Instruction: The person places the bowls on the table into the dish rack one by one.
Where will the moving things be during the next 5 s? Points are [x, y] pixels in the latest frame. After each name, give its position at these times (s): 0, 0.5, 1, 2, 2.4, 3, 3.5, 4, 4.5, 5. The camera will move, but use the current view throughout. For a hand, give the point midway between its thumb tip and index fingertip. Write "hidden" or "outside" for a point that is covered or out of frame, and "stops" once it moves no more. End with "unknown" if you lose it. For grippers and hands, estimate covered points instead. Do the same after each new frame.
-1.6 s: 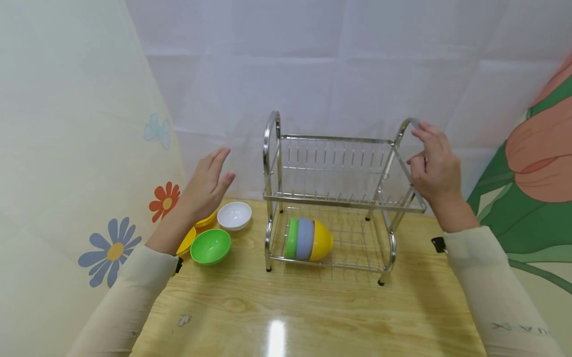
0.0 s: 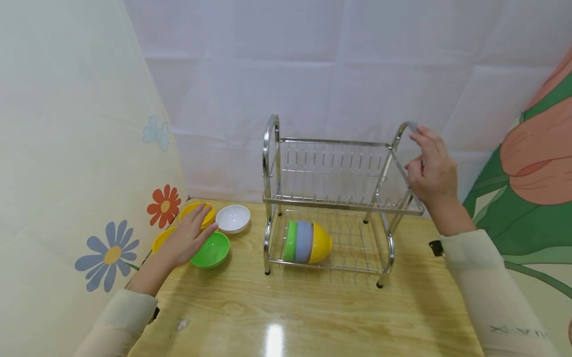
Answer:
green plastic bowl: [211, 251] [211, 251] [211, 251] [213, 251] [214, 251] [219, 251] stops
left hand: [214, 217] [213, 226] [211, 233] unknown

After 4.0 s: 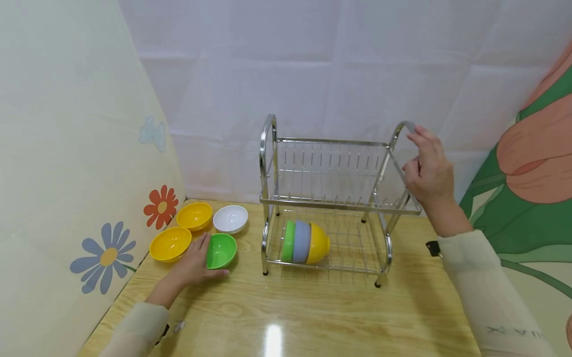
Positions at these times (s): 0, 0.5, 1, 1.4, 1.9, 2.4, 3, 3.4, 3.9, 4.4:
green plastic bowl: [220, 252] [220, 251] [219, 252] [219, 252] [220, 252] [223, 249] [224, 249] [227, 251] [237, 252] [252, 254]
left hand: [219, 255] [218, 255] [218, 254] [218, 254] [219, 253] [221, 251] [224, 251] [227, 252] [239, 254] [252, 256]
right hand: [420, 145] [420, 145] [420, 145] [420, 145] [419, 145] [419, 145] [419, 144] [419, 145] [418, 144] [413, 158]

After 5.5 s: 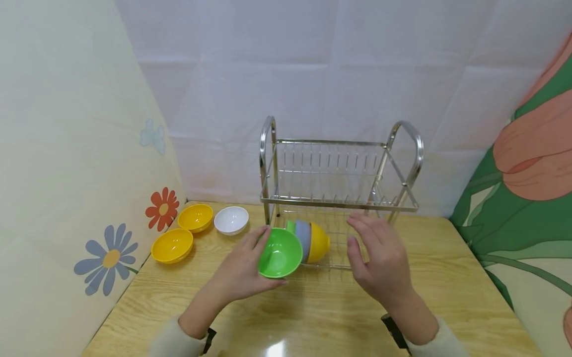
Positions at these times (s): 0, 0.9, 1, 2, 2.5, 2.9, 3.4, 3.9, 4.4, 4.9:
green plastic bowl: [279, 254] [299, 257] [301, 257] [310, 260] [315, 265] [318, 267] [323, 263] [323, 265] [332, 263] [345, 257]
left hand: [280, 256] [300, 260] [301, 260] [316, 263] [318, 267] [319, 268] [321, 265] [324, 267] [321, 266] [300, 253]
right hand: [353, 230] [315, 247] [314, 248] [318, 250] [324, 254] [325, 256] [329, 250] [328, 251] [337, 248] [349, 241]

